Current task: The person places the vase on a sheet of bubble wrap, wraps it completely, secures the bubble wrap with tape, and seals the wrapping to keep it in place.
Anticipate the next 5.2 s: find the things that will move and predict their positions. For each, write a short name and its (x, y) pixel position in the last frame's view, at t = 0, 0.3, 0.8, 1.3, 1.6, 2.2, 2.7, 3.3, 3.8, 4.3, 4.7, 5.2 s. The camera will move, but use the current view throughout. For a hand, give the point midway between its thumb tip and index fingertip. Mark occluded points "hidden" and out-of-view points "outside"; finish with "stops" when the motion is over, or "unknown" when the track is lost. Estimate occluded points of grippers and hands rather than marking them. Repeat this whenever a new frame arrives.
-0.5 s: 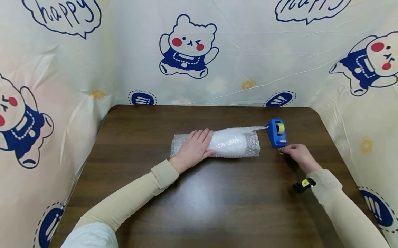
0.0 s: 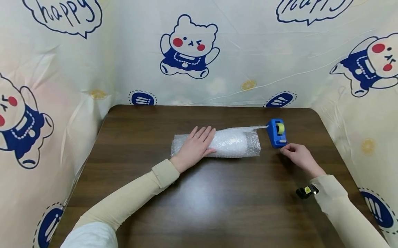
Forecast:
strip of clear tape: (282, 149) (281, 139) (238, 127) (216, 128) (217, 131) (218, 137) (218, 137) (219, 138) (218, 138) (218, 141) stops
right hand: (277, 151) (275, 141) (234, 127) (212, 128) (213, 131) (213, 139) (214, 142) (215, 142) (216, 142) (215, 145) (216, 149) (215, 152)

